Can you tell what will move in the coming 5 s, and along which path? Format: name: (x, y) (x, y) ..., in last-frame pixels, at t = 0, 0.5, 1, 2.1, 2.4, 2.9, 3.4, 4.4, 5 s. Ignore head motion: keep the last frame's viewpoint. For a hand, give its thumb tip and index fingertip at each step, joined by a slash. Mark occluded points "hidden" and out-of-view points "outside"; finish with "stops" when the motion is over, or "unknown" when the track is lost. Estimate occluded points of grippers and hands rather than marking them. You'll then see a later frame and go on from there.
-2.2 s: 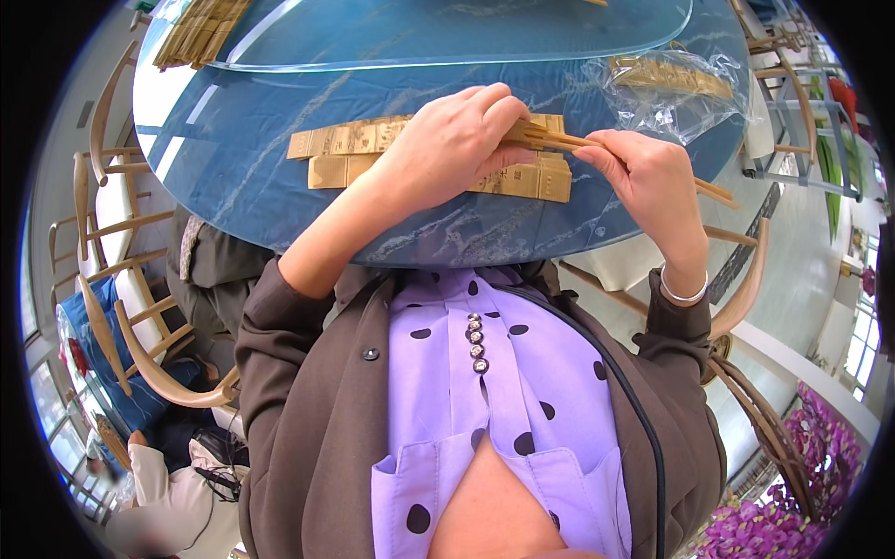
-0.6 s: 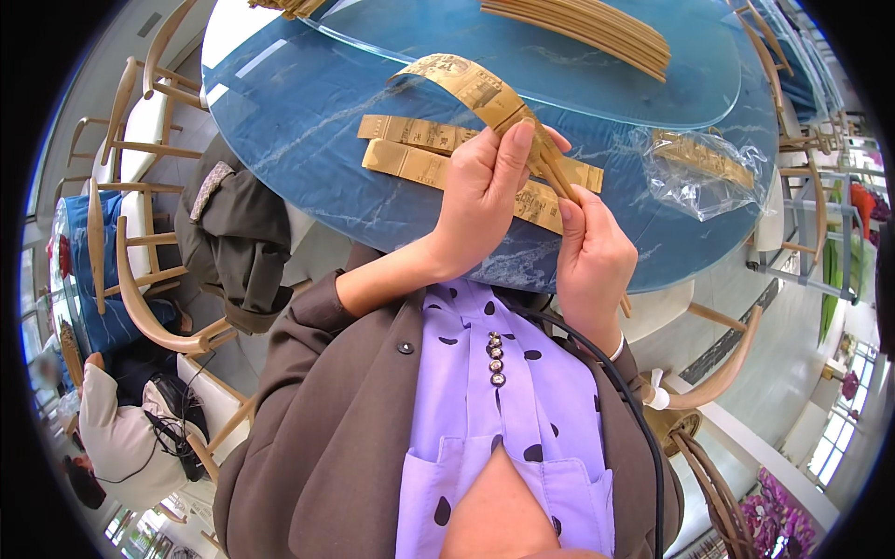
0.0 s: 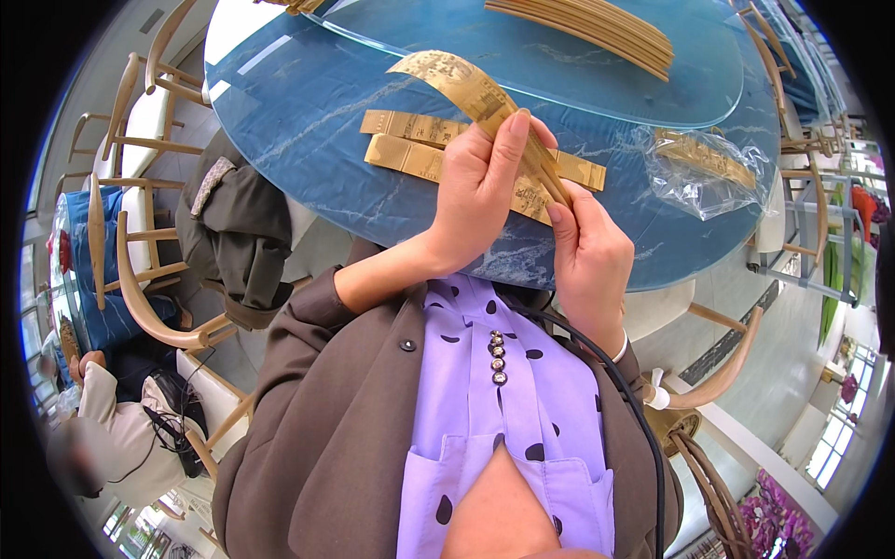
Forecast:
gold paper chopstick sleeve: (473, 89) (434, 74) (439, 60) (417, 58) (441, 60) (462, 67) (484, 89) (455, 86) (474, 89)
pair of wooden chopsticks: (559, 193) (565, 185) (568, 174) (556, 174) (557, 167) (561, 165) (552, 163) (524, 148) (507, 125)
left hand: (510, 106)/(547, 128) (468, 82)/(514, 105) (475, 77)/(529, 103) (447, 70)/(490, 103) (470, 80)/(493, 119) (483, 94)/(499, 125) (510, 119)/(521, 149) (448, 95)/(462, 125) (473, 105)/(472, 136)
right hand: (550, 202)/(559, 189) (612, 251)/(618, 234) (628, 261)/(632, 242) (628, 266)/(628, 251) (625, 269)/(628, 251) (620, 260)/(622, 245) (607, 257)/(613, 242) (593, 248)/(597, 239) (590, 247)/(588, 254)

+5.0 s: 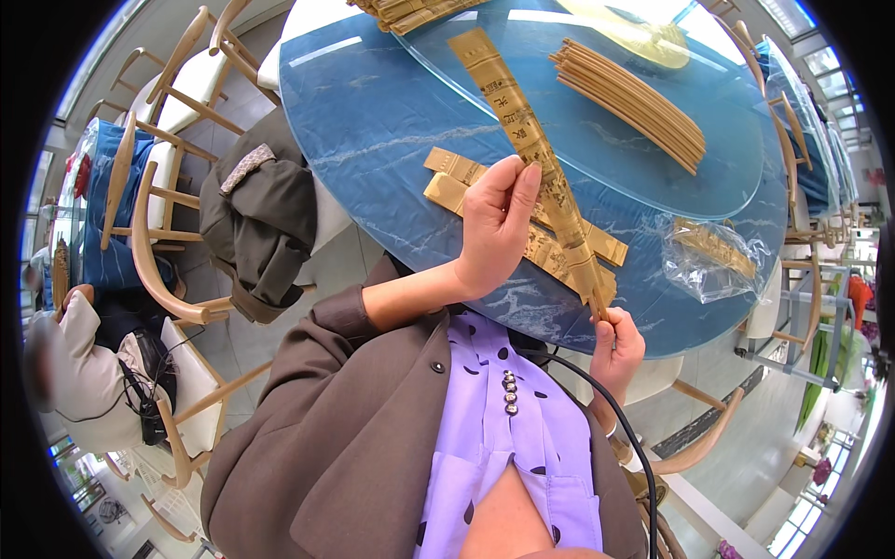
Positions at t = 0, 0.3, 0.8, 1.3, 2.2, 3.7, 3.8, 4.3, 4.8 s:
gold paper chopstick sleeve: (540, 157) (547, 168) (545, 165) (548, 178) (565, 200) (555, 181) (557, 164) (563, 67) outside
left hand: (537, 170)/(528, 197) (546, 181)/(539, 206) (540, 168)/(530, 196) (536, 141)/(544, 183) (568, 147)/(573, 183) (560, 145)/(570, 180) (563, 152)/(574, 183) (521, 124)/(520, 121) outside
right hand: (603, 312)/(599, 318) (601, 305)/(595, 311) (583, 309)/(584, 315) (570, 296)/(570, 308) (536, 301)/(554, 283) (531, 291)/(548, 276) (537, 285)/(555, 269) (546, 248)/(567, 223) (577, 238)/(590, 227)

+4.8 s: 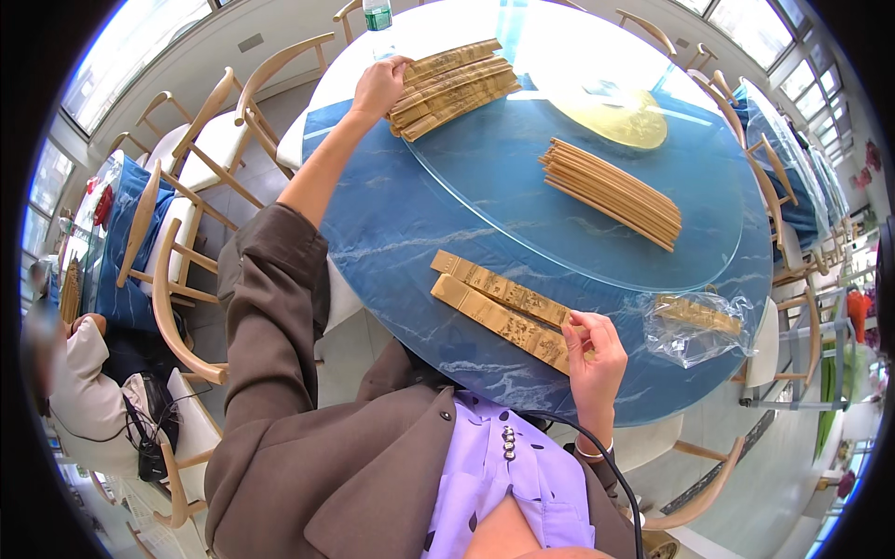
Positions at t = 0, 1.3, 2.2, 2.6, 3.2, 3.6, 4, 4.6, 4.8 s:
gold paper chopstick sleeve: (447, 59) (435, 93) hidden hidden hidden hidden hidden hidden hidden
gold paper chopstick sleeve: (501, 288) (501, 288) (501, 288) (501, 288) (501, 288) (530, 303) stops
pair of wooden chopsticks: hidden (605, 201) (594, 230) (595, 236) (652, 330) (637, 346) (629, 348) stops
left hand: (405, 65)/(412, 64) (501, 287)/(511, 270) (512, 310)/(518, 301) (520, 306)/(524, 299) (574, 330)/(579, 307) (579, 337)/(587, 314) (574, 351)/(598, 325) (570, 359)/(608, 335) (570, 358)/(604, 332)
right hand: (564, 326)/(575, 315) (600, 211)/(610, 205) (590, 232)/(599, 226) (591, 237)/(599, 230) (651, 330)/(648, 336) (614, 338)/(613, 338) (605, 350)/(593, 351) (604, 360)/(595, 355) (597, 356)/(596, 354)

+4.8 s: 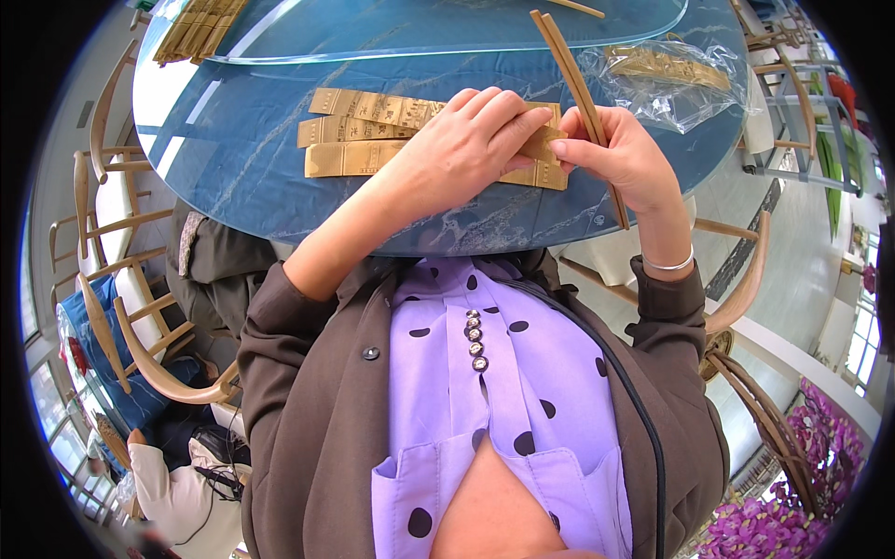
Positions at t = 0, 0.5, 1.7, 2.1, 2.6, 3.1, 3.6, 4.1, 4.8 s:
gold paper chopstick sleeve: (431, 116) (425, 121) (404, 120) (407, 125) (405, 120) (419, 118) (421, 125) (415, 122) (407, 123)
pair of wooden chopsticks: (592, 119) (585, 122) (648, 151) (654, 147) (653, 137) (578, 131) (584, 123) (578, 132) (637, 170)
left hand: (519, 163)/(548, 112) (526, 167)/(542, 119) (515, 139)/(520, 98) (517, 151)/(512, 112) (507, 117)/(504, 112) (529, 151)/(527, 122) (530, 173)/(540, 128) (531, 168)/(524, 135) (525, 153)/(515, 116)
right hand: (552, 147)/(551, 145) (540, 142)/(533, 135) (607, 143)/(640, 153) (608, 145)/(640, 142) (600, 138)/(613, 129) (538, 150)/(527, 141) (538, 152)/(537, 143) (531, 145)/(536, 144) (619, 161)/(623, 173)

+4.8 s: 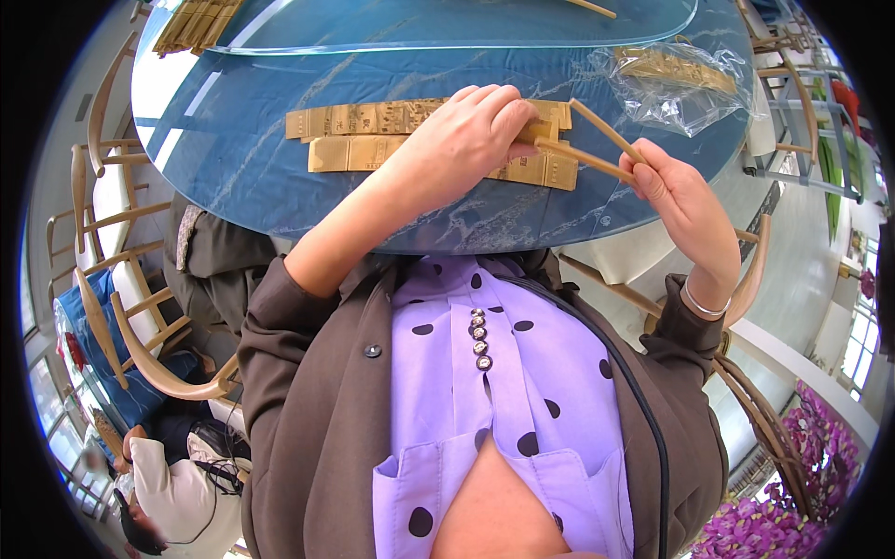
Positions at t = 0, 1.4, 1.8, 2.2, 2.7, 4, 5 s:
gold paper chopstick sleeve: (417, 119) (418, 117) (418, 116) (415, 120) (414, 117) outside (316, 29)
pair of wooden chopsticks: (646, 173) (633, 178) (623, 173) (635, 164) (618, 169) (503, 107) (480, 108)
left hand: (535, 153)/(526, 114) (531, 152)/(529, 113) (534, 156)/(527, 121) (522, 133)/(522, 126) (517, 123)/(528, 119) (441, 12)/(480, 33) (350, 20)/(407, 21)
right hand: (630, 164)/(632, 175) (607, 161)/(613, 173) (592, 161)/(606, 173) (592, 156)/(592, 155) (573, 150)/(566, 142) (501, 127)/(499, 73) (537, 195)/(533, 161)

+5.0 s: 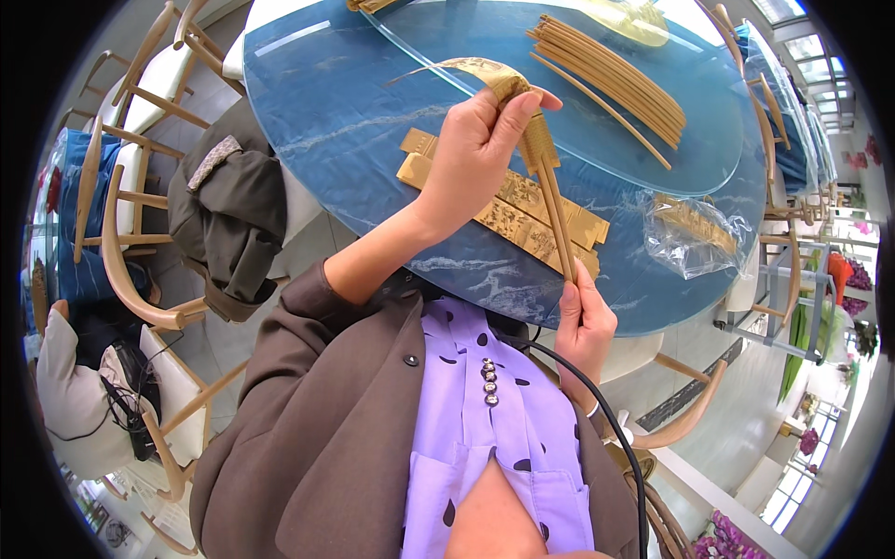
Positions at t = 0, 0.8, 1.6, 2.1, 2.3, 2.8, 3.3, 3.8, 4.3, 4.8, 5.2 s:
gold paper chopstick sleeve: (496, 74) (489, 79) (460, 58) (502, 50) (505, 36) (492, 16) (460, 124) (462, 136) (469, 138) (479, 147) (480, 143)
pair of wooden chopsticks: (551, 198) (543, 210) (535, 202) (538, 197) (538, 197) (545, 158) (564, 213) (548, 208) (532, 199) (533, 200) (526, 198)
left hand: (532, 90)/(553, 112) (513, 129)/(516, 156) (479, 94)/(497, 118) (510, 72)/(528, 99) (515, 83)/(533, 107) (514, 84)/(531, 113) (527, 170)/(543, 178) (532, 189)/(541, 190) (511, 170)/(529, 181) (521, 183)/(529, 202) (503, 169)/(496, 198)
right hand: (565, 283)/(570, 256) (566, 287)/(566, 263) (555, 300)/(576, 263) (540, 309)/(553, 281) (531, 311)/(545, 282) (560, 287)/(571, 269) (644, 300)/(640, 274) (633, 284)/(620, 264) (621, 284)/(608, 266) (614, 285)/(601, 266) (600, 285)/(587, 265)

